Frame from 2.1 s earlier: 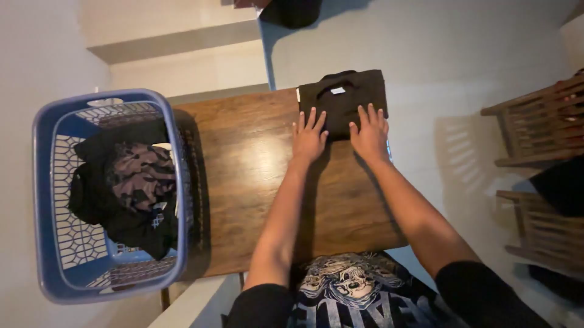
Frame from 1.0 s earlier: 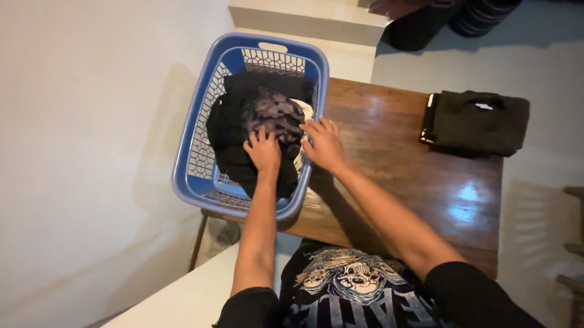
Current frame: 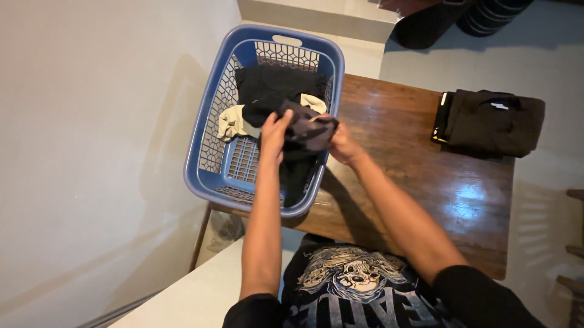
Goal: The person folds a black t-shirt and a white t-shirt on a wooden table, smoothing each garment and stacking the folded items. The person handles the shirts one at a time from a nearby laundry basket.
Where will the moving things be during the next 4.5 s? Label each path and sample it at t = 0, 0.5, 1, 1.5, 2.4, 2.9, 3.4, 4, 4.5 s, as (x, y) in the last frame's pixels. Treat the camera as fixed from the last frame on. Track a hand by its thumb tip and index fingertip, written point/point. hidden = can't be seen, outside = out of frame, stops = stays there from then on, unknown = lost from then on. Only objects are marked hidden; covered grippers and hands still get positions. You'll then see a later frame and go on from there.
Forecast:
black t-shirt with purple-gray print: (299, 135) (388, 109) (384, 173) (380, 179) (427, 131) (418, 146) (408, 176) (411, 186) (391, 192)
left hand: (291, 106)/(276, 110) (356, 90)/(356, 69) (358, 144)/(349, 131) (355, 152)/(349, 131) (360, 95)/(357, 88) (365, 128)/(365, 126) (373, 166)/(347, 157) (391, 156)/(392, 157) (373, 166)/(375, 166)
right hand: (317, 134)/(316, 122) (457, 91)/(448, 96) (400, 184)/(397, 175) (394, 173)/(402, 154) (464, 157)/(472, 156) (431, 192)/(431, 183) (419, 217)/(417, 213) (431, 183)/(429, 174) (414, 199)/(416, 189)

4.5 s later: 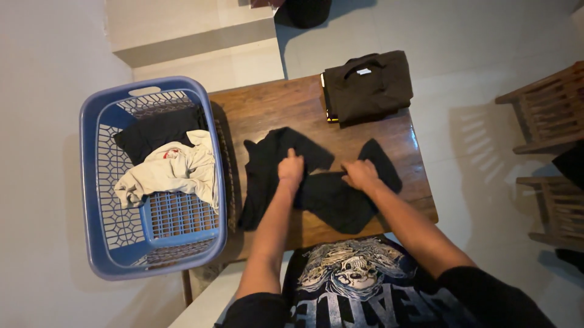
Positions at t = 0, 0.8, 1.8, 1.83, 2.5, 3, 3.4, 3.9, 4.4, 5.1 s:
black t-shirt with purple-gray print: (315, 184) (311, 171) (335, 181) (335, 181) (338, 182) (339, 183) (340, 182) (344, 182) (337, 180) (336, 180)
left hand: (298, 162)/(301, 160) (300, 175)/(293, 161) (289, 180)/(287, 167) (288, 181)/(287, 168) (280, 173)/(267, 164) (282, 160)/(275, 167) (280, 143)/(280, 150) (289, 149)/(284, 145) (281, 132)/(272, 116) (267, 128)/(255, 108)
right hand: (343, 178)/(343, 168) (351, 168)/(350, 160) (335, 175)/(329, 157) (335, 175)/(330, 157) (317, 165)/(314, 145) (310, 157)/(317, 139) (311, 150)/(314, 148) (317, 155)/(319, 145) (305, 132)/(317, 120) (301, 140)/(324, 123)

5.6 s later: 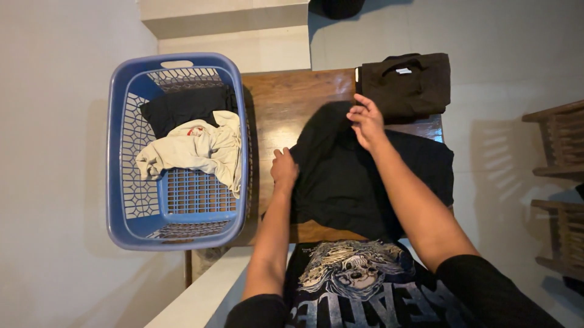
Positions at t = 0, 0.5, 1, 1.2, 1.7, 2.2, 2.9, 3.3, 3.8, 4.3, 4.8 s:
black t-shirt with purple-gray print: (358, 175) (356, 175) (357, 175) (357, 177) (357, 176) (356, 182) (354, 184) (352, 182) (354, 183) (351, 184) (346, 181)
left hand: (297, 166)/(287, 152) (273, 161)/(271, 153) (283, 165)/(280, 164) (277, 159)/(277, 159) (284, 150)/(279, 140) (306, 142)/(311, 124) (298, 144)/(290, 148) (287, 149)/(285, 149) (293, 168)/(291, 173) (285, 156)/(274, 151) (263, 147)/(257, 148)
right hand: (346, 116)/(356, 95) (351, 117)/(360, 96) (342, 135)/(363, 122) (338, 150)/(356, 135) (337, 126)/(334, 116) (327, 146)/(322, 145) (351, 168)/(342, 147) (365, 144)/(368, 142) (364, 155)/(366, 150) (369, 148)/(370, 145) (377, 141)/(376, 132)

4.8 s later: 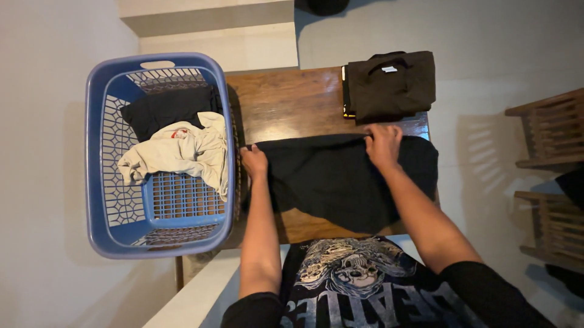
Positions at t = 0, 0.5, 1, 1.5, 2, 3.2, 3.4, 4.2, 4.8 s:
black t-shirt with purple-gray print: (338, 179) (339, 174) (341, 179) (333, 170) (331, 170) (327, 173) (329, 172) (332, 174) (338, 172)
left hand: (253, 146)/(247, 148) (327, 175)/(325, 157) (305, 179)/(306, 181) (329, 165)/(317, 145) (314, 160)/(308, 149) (376, 208)/(382, 192) (386, 202)/(380, 187) (355, 183)/(355, 155) (352, 179)/(348, 154)
right hand: (368, 138)/(366, 130) (393, 147)/(397, 131) (397, 150)/(401, 129) (402, 137)/(401, 129) (430, 141)/(432, 134) (396, 170)/(405, 152) (405, 170)/(403, 175) (402, 155)/(405, 142) (439, 129)/(440, 123)

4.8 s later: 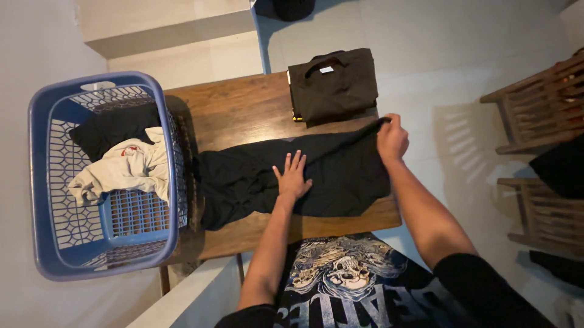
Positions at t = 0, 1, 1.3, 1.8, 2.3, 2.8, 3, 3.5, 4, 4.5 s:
black t-shirt with purple-gray print: (294, 176) (294, 176) (294, 178) (294, 178) (300, 174) (305, 164) (309, 166) (303, 169) stops
left hand: (309, 182)/(305, 157) (306, 179)/(312, 165) (304, 175)/(307, 160) (292, 167)/(288, 157) (284, 174)/(273, 155) (279, 189)/(247, 173) (263, 191)/(257, 178) (263, 203)/(265, 196) (253, 194)/(246, 185) (255, 223)/(261, 223)
right hand: (388, 125)/(388, 118) (395, 141)/(398, 138) (386, 137)/(393, 128) (378, 148)/(389, 129) (326, 171)/(327, 150) (318, 165)/(309, 145) (285, 186)/(273, 171) (284, 176)/(286, 173) (271, 180)/(279, 179) (284, 178)/(284, 155)

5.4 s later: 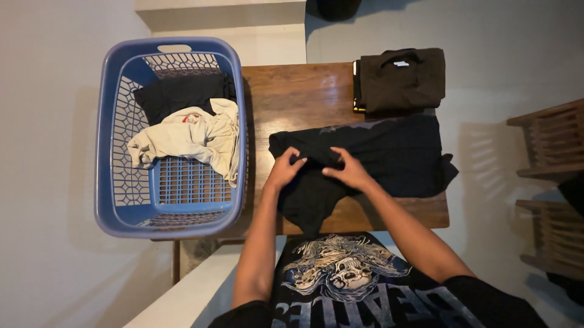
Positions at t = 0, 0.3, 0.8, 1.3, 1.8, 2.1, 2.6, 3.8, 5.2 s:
left hand: (306, 160)/(300, 155) (304, 162)/(295, 141) (290, 143)/(284, 143) (311, 176)/(307, 156) (311, 165)/(312, 161) (307, 169)/(309, 162) (311, 174)/(313, 159) (296, 168)/(290, 159) (333, 199)/(328, 182)
right hand: (323, 172)/(331, 149) (340, 153)/(348, 133) (358, 163)/(359, 152) (364, 156)/(364, 150) (375, 161)/(375, 150) (395, 152)/(396, 144) (420, 156)/(420, 154) (339, 159)/(336, 149) (337, 186)/(338, 171)

